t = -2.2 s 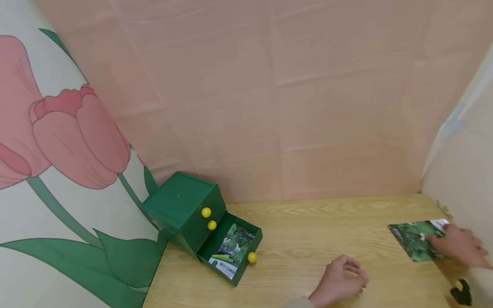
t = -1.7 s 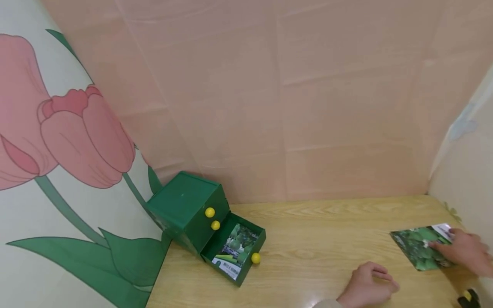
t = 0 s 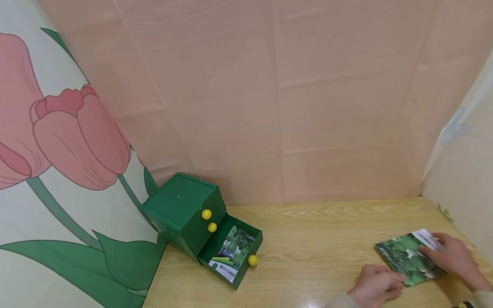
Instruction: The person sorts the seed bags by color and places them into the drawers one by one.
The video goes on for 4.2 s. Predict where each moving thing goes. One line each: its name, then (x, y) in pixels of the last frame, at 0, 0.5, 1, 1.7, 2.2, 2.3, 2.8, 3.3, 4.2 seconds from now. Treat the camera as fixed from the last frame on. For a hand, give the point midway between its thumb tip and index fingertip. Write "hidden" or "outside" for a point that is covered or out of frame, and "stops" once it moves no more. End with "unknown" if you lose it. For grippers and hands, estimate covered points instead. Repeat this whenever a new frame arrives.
green seed bag: (411, 257) (411, 256) (406, 258) (395, 258) (388, 258) (387, 257) (376, 254) (363, 250) (342, 243)
left hand: (410, 278) (405, 273) (398, 274) (383, 274) (375, 272) (372, 271) (361, 269) (351, 265) (331, 260)
right hand: (439, 243) (448, 243) (441, 242) (429, 242) (421, 244) (420, 243) (409, 237) (397, 237) (379, 235)

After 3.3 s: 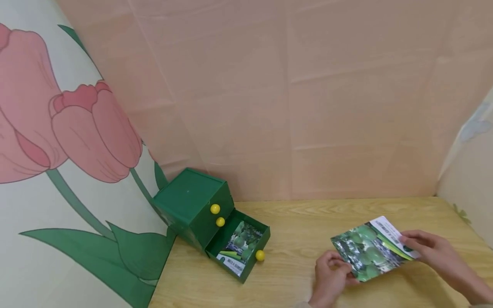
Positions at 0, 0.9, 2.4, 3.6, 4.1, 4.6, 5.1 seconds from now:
green seed bag: (373, 249) (351, 242) (312, 235) (283, 231) (272, 230) (262, 229) (255, 230)
left hand: (359, 264) (339, 258) (298, 245) (272, 244) (263, 244) (253, 245) (248, 248)
right hand: (409, 237) (390, 235) (347, 223) (322, 218) (311, 217) (302, 214) (294, 214)

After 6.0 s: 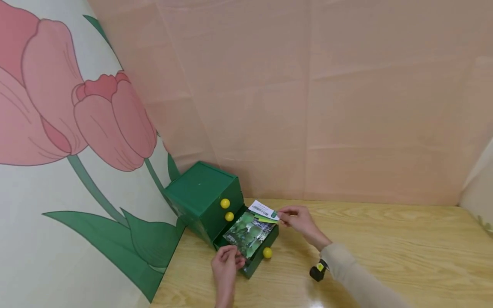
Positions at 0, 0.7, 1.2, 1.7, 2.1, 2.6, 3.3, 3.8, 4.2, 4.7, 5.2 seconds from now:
green seed bag: (251, 231) (245, 232) (241, 232) stops
left hand: (245, 248) (239, 250) (236, 249) (236, 249) (233, 248) (229, 245) (227, 244) (217, 243) (204, 231) (205, 215) (209, 213)
right hand: (288, 214) (279, 216) (275, 216) (274, 215) (272, 215) (268, 214) (266, 214) (268, 212) (274, 217) (280, 232) (276, 248)

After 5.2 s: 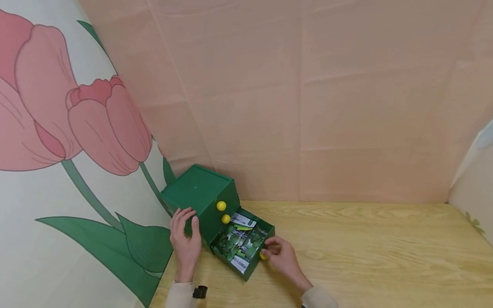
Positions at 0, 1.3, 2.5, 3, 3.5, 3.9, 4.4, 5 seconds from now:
right hand: (273, 249) (269, 252) (263, 249) (262, 247) stops

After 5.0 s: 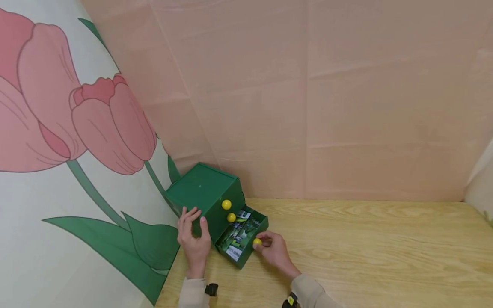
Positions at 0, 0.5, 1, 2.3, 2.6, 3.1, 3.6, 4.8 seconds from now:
right hand: (264, 242) (263, 242) (261, 240) (257, 239) (257, 238) (256, 237) stops

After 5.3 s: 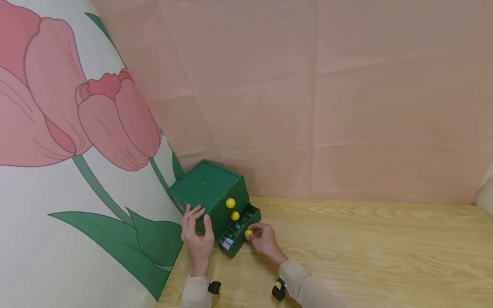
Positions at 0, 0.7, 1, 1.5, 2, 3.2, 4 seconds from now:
right hand: (256, 234) (255, 233) (254, 233) (253, 232) (251, 231) (249, 229) (248, 227)

